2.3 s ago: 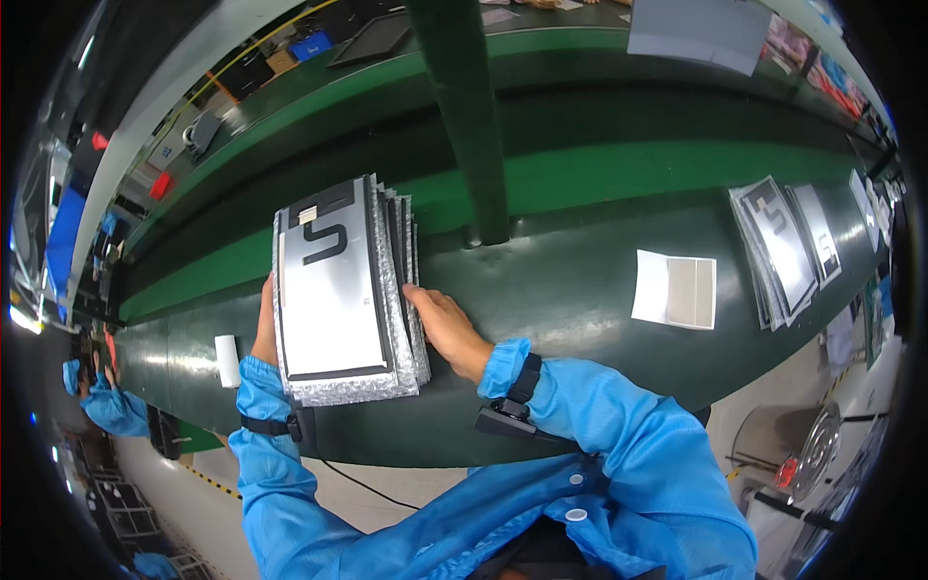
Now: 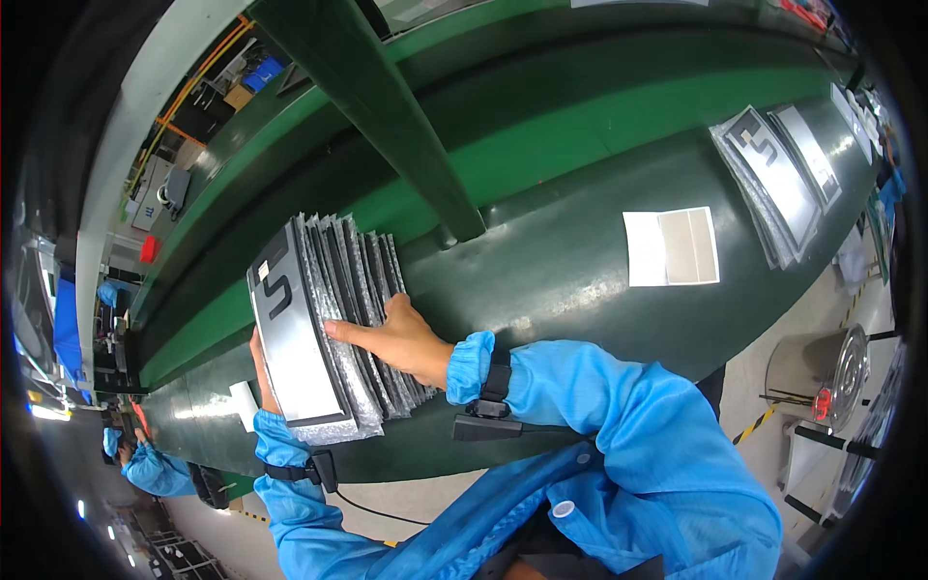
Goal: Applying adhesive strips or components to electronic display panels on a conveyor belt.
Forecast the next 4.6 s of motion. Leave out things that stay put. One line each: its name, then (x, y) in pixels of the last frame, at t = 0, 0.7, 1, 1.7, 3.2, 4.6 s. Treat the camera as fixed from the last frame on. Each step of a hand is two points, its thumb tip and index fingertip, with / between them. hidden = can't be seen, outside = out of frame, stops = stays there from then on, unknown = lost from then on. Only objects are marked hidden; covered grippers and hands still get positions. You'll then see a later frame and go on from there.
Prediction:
stack of bubble-wrapped silver display panels: (302, 328) (308, 329) (303, 340) (331, 392) (550, 381) (557, 386)
left hand: (261, 330)/(285, 303) (253, 326)/(295, 308) (244, 341)/(285, 317) (267, 429)/(298, 396) (502, 416)/(512, 392) (521, 437)/(523, 397)
right hand: (331, 326)/(378, 311) (323, 335)/(395, 300) (323, 363)/(388, 301) (356, 400)/(387, 319) (604, 375)/(603, 342) (676, 378)/(630, 392)

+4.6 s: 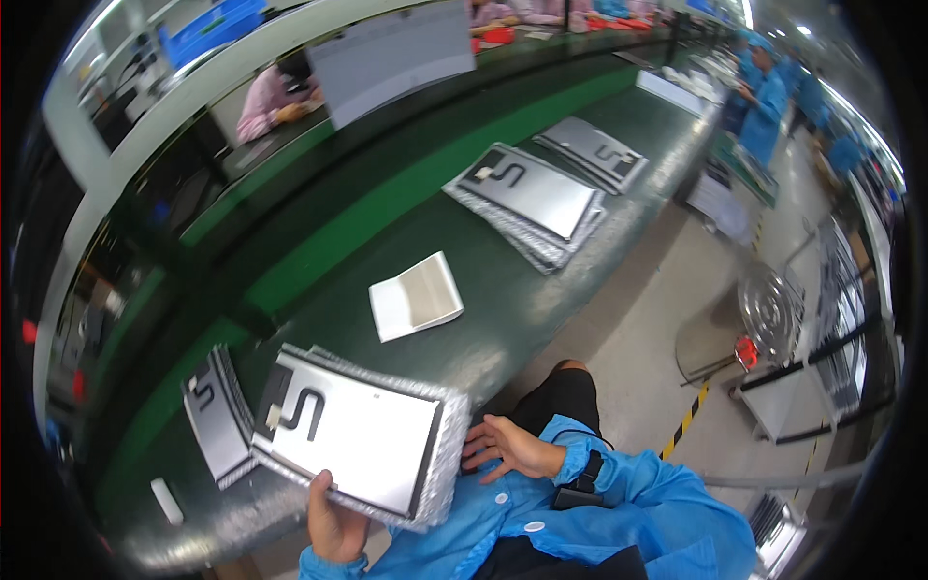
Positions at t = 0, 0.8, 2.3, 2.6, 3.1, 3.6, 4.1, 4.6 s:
stack of bubble-wrapped silver display panels: (357, 434) (418, 397) (388, 430) (397, 431) (400, 415) (582, 375) (805, 326) (890, 246)
left hand: (325, 473)/(339, 450) (269, 412)/(286, 402) (324, 331)/(359, 345) (367, 312)/(393, 331) (383, 299)/(403, 325) (522, 232)/(509, 269) (762, 241)/(757, 273) (881, 181)/(880, 206)
right hand: (488, 408)/(463, 435) (520, 392)/(483, 398) (479, 394)/(448, 400) (486, 384)/(452, 391) (496, 350)/(450, 362) (718, 344)/(659, 341) (850, 325)/(821, 327) unknown

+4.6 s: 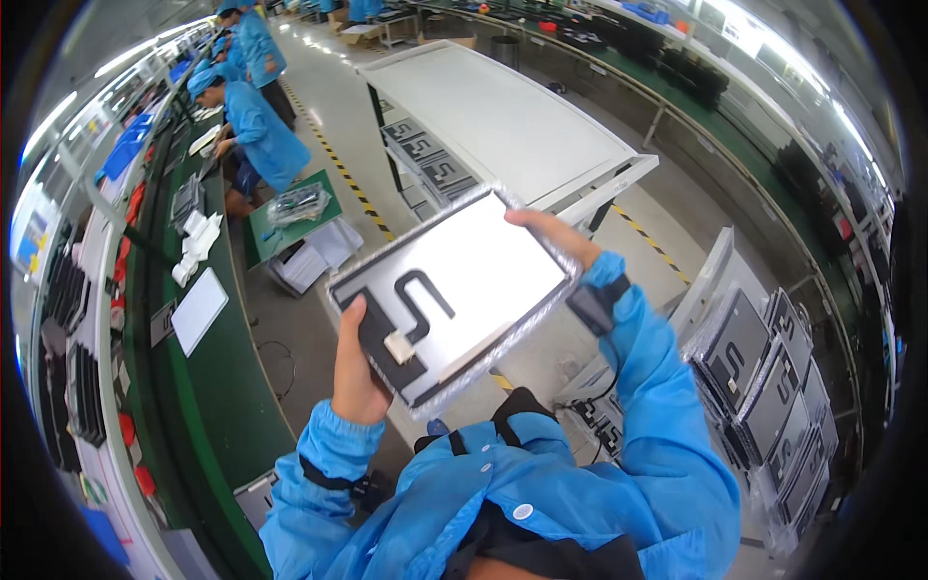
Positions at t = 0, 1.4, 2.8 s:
stack of bubble-wrapped silver display panels: (452, 297) (535, 167) hidden
left hand: (360, 299)/(390, 288) (485, 150)/(499, 166) outside/(505, 575)
right hand: (509, 214)/(495, 235) (560, 127)/(556, 147) (385, 518)/(394, 519)

